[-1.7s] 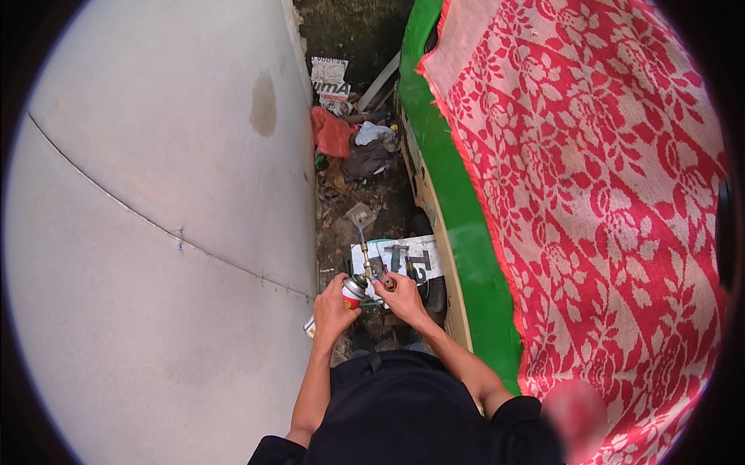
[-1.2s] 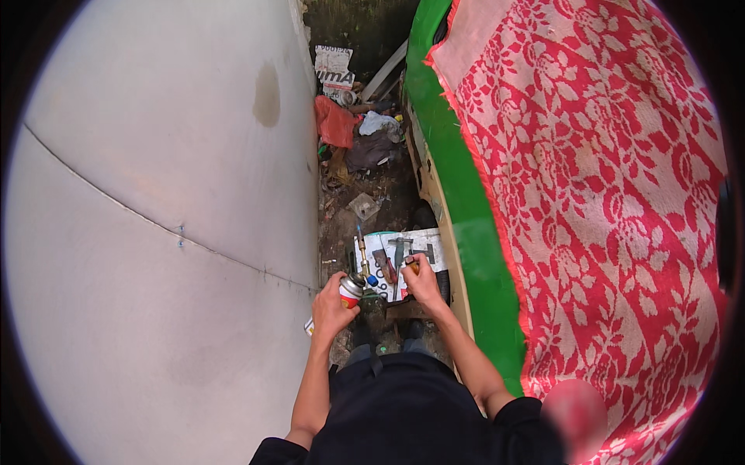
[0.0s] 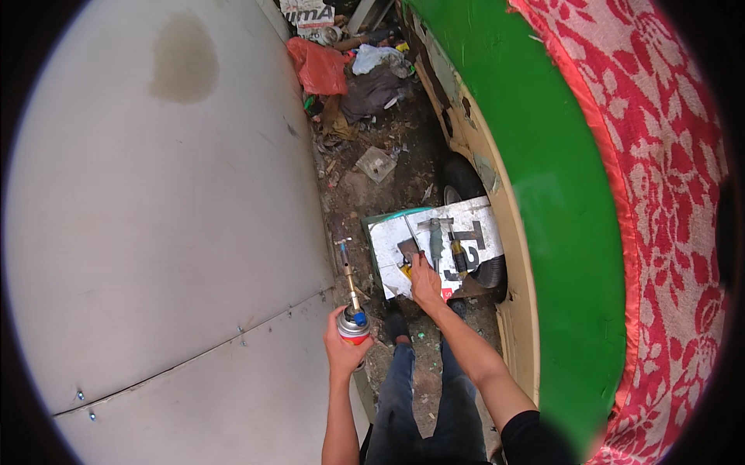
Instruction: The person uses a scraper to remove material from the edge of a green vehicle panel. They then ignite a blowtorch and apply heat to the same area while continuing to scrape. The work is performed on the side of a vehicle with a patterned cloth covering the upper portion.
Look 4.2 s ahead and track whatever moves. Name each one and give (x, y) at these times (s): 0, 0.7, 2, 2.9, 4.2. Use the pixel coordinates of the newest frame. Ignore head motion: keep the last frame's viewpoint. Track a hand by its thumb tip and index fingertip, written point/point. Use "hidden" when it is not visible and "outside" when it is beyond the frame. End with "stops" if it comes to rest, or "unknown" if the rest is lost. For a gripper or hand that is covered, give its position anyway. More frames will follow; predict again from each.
blowtorch on a red and white gas canister: (353, 328) (336, 340) outside outside outside
metal scraper with wooden handle: (411, 253) (415, 252) (498, 458) outside outside
left hand: (374, 335)/(349, 310) (357, 350)/(331, 322) outside outside outside
right hand: (419, 275)/(417, 259) (416, 266)/(428, 255) (494, 450)/(501, 444) outside outside

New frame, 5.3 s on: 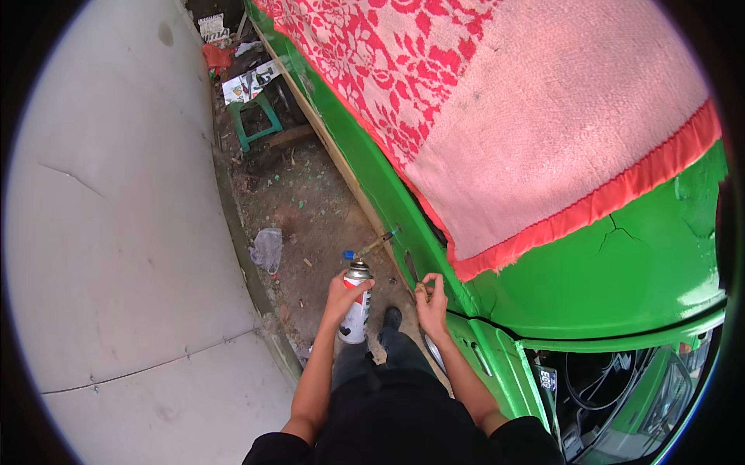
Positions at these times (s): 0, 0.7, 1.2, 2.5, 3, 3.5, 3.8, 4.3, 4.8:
blowtorch on a red and white gas canister: (357, 291) (356, 283) (360, 283) (357, 282) (335, 280) (326, 284) (328, 287) (338, 291) (338, 287)
metal scraper with wooden handle: (416, 276) (409, 272) (415, 271) (412, 266) (404, 253) (404, 253) (399, 239) (409, 253) (399, 246)
left hand: (373, 284)/(363, 279) (371, 274)/(363, 270) (375, 274)/(367, 270) (371, 275)/(364, 270) (347, 271)/(337, 268) (338, 275)/(328, 272) (341, 281)/(331, 278) (351, 285)/(342, 277) (353, 282)/(344, 275)
right hand: (418, 289)/(426, 281) (412, 282)/(419, 276) (413, 278)/(422, 272) (409, 270)/(419, 269) (398, 263)/(408, 265) (398, 261)/(407, 264) (393, 245)/(403, 247) (406, 260)/(413, 263) (396, 251)/(402, 255)

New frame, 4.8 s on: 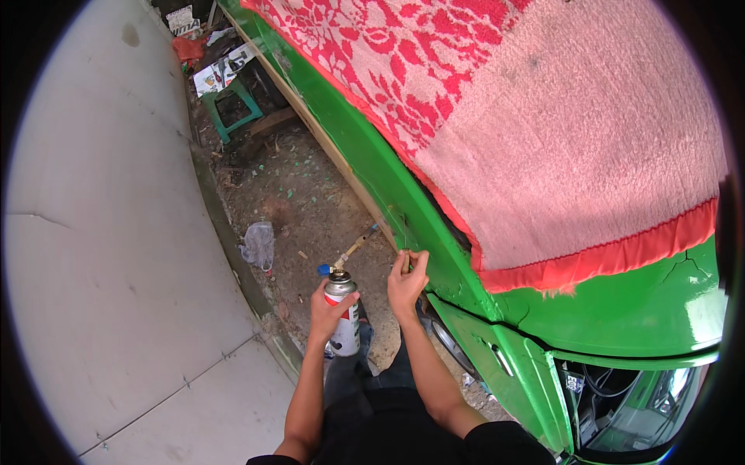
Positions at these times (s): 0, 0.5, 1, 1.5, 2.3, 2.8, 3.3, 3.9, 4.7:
blowtorch on a red and white gas canister: (341, 300) (338, 302) (339, 303) (335, 303) (348, 298) (317, 307) (313, 304) (321, 303) (333, 304)
metal scraper with wooden handle: (406, 246) (409, 245) (412, 254) (406, 263) (412, 254) stops
left hand: (358, 294)/(347, 285) (353, 298)/(343, 288) (356, 298)/(345, 288) (351, 300)/(341, 289) (365, 295)/(355, 284) (331, 299)/(319, 289) (326, 297)/(316, 288) (335, 298)/(325, 287) (348, 302)/(339, 291)
right hand: (404, 253)/(411, 257) (406, 252)/(413, 257) (409, 260)/(418, 264) (411, 270)/(407, 278) (415, 260)/(409, 277) (411, 255)/(405, 266) (411, 255)/(404, 267) (413, 258)/(406, 271) (411, 257)/(403, 264)

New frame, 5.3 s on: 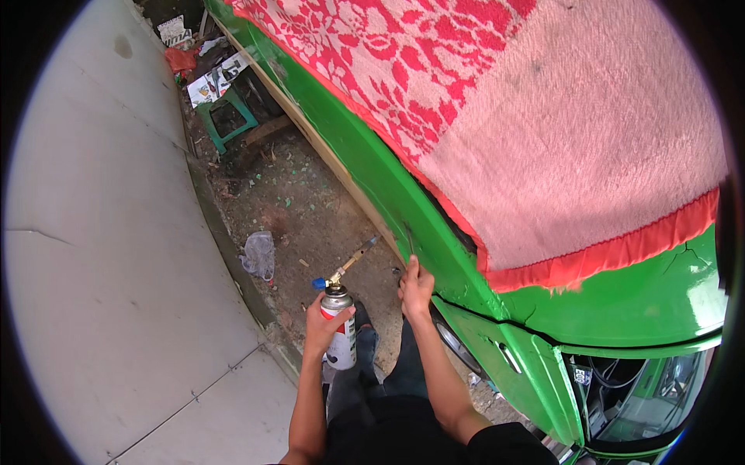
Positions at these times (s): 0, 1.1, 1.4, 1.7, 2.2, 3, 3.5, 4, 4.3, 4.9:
blowtorch on a red and white gas canister: (338, 314) (352, 308) (323, 314) (318, 317) (325, 322) (328, 321) (334, 317) (327, 313) (335, 312) (339, 313)
left hand: (353, 308)/(343, 298) (368, 304)/(356, 293) (336, 306)/(324, 298) (331, 309)/(320, 303) (338, 315)/(327, 306) (342, 315)/(330, 307) (350, 312)/(338, 304) (343, 308)/(330, 299) (351, 307)/(338, 297) (357, 308)/(342, 299)

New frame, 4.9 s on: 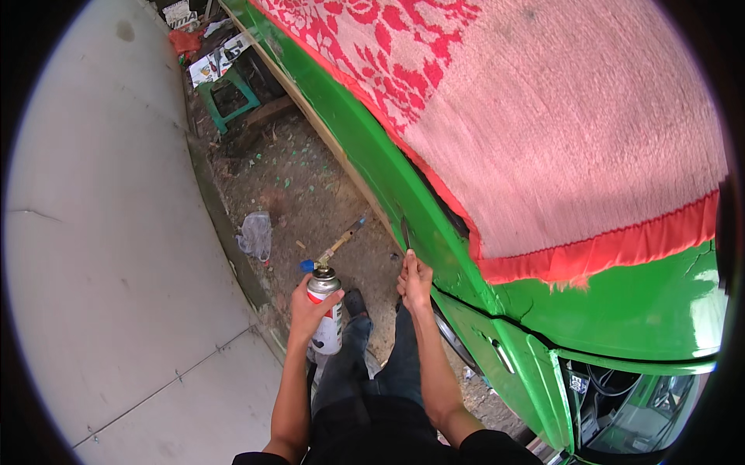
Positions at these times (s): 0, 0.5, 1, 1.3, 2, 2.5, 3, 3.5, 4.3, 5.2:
blowtorch on a red and white gas canister: (325, 296) (349, 307) (341, 313) (341, 309) (340, 305) (339, 303) (343, 303) (340, 303) (307, 314) (309, 314)
metal scraper with wooden handle: (407, 243) (409, 241) (413, 252) (411, 235) (407, 237) (402, 223) (408, 237) (405, 231) (408, 240) (410, 241)
left hand: (343, 293)/(329, 282) (365, 301)/(352, 289) (358, 308)/(345, 298) (359, 305)/(347, 295) unknown
right hand: (410, 251)/(408, 268) (412, 247)/(410, 266) (415, 258)/(412, 275) (408, 238)/(401, 247) (408, 240)/(403, 257) (405, 231)/(401, 249) (409, 243)/(404, 259) (408, 240)/(402, 257) (410, 246)/(404, 264) (411, 248)/(405, 265)

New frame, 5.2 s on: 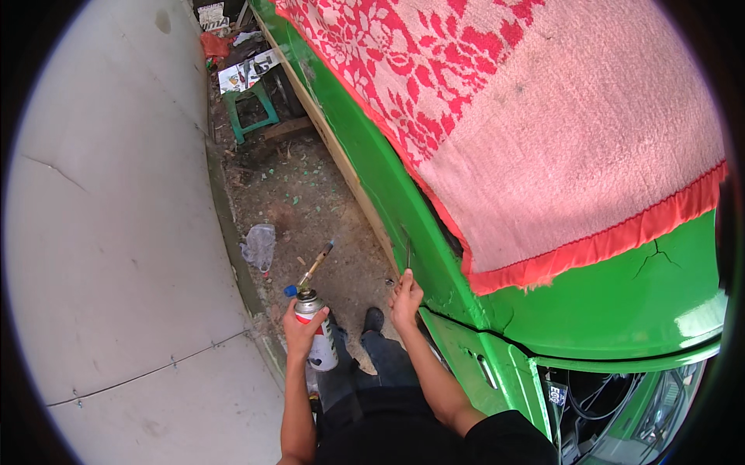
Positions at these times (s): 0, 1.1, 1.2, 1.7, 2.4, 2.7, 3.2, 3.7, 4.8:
blowtorch on a red and white gas canister: (312, 317) (335, 318) (336, 318) (353, 308) (349, 308) (345, 307) (334, 295) (333, 291) (311, 279)
metal scraper with wooden handle: (409, 263) (406, 266) (406, 266) (415, 270) (410, 267) (402, 271) (394, 265) (396, 266) (387, 268)
left hand: (325, 310)/(313, 303) (352, 316)/(337, 304) (353, 316)/(338, 304) (371, 304)/(354, 290) (368, 303)/(354, 293) (364, 302)/(350, 291) (355, 294)/(343, 280) (352, 292)/(341, 277) (331, 276)/(319, 266)
right hand: (409, 269)/(402, 284) (406, 273)/(402, 290) (406, 273)/(403, 290) (416, 277)/(412, 294) (408, 274)/(405, 285) (395, 277)/(397, 282) (399, 269)/(388, 272) (401, 269)/(389, 273) (396, 260)/(384, 268)

